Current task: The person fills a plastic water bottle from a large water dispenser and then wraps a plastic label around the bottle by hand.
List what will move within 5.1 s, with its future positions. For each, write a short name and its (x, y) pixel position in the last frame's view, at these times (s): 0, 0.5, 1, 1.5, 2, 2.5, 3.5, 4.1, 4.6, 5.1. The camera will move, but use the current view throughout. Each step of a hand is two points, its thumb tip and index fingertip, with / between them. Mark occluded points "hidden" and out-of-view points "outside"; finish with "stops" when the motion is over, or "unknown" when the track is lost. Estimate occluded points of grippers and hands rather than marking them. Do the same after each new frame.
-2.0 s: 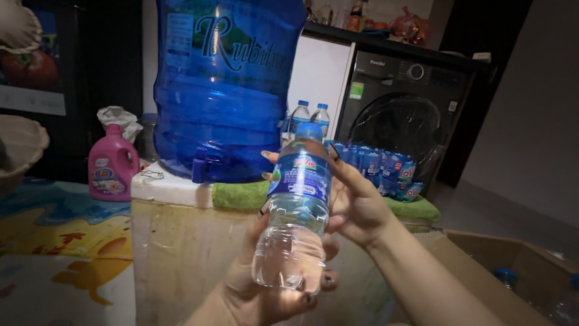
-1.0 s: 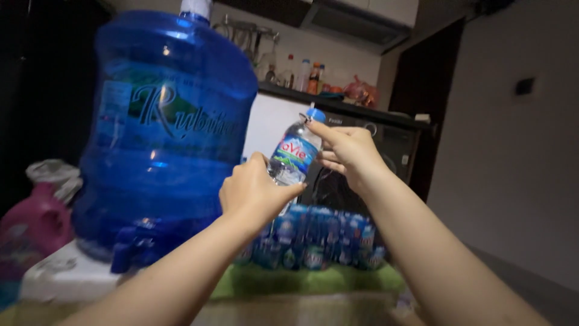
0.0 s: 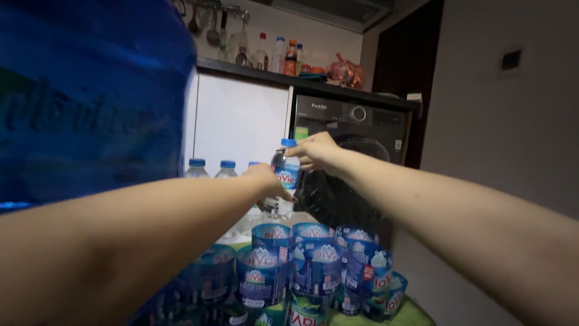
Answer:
labeled LaVie water bottle: (283, 179) (283, 195) (280, 197) (285, 198) stops
left hand: (295, 208)/(271, 186) (287, 212)/(269, 199) (276, 216)/(267, 206) (266, 207)/(262, 201) (288, 211)/(283, 211) outside outside outside outside/(399, 307) unknown
right hand: (284, 153)/(293, 146) (281, 173)/(291, 163) (281, 183)/(286, 173) (286, 187)/(298, 171) (330, 200)/(328, 185) outside outside outside unknown

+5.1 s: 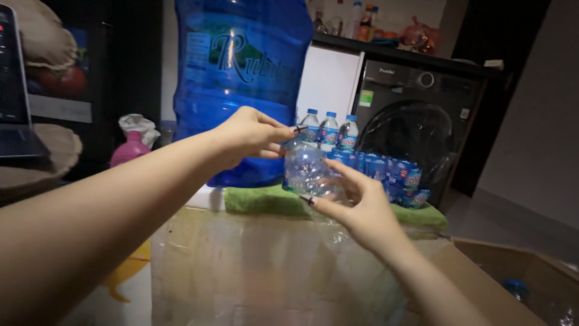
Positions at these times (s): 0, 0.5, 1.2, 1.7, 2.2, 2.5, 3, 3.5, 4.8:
clear unlabeled plastic bottle: (318, 184) (319, 178) (329, 217) (289, 230) (201, 245) (196, 232) (198, 231) (201, 232) (203, 231)
left hand: (299, 131)/(289, 132) (286, 130)/(262, 163) (284, 192)/(281, 182) (267, 196)/(273, 180) (212, 222)/(191, 205) (216, 223)/(195, 201) (220, 224)/(196, 193) (227, 221)/(207, 191) (231, 218)/(207, 194)
right hand: (311, 205)/(325, 159) (321, 211)/(327, 160) (322, 232)/(339, 197) (285, 243)/(298, 217) (199, 259)/(215, 229) (201, 249)/(215, 220) (221, 169)/(219, 149) (205, 155)/(195, 153) (212, 154)/(201, 154)

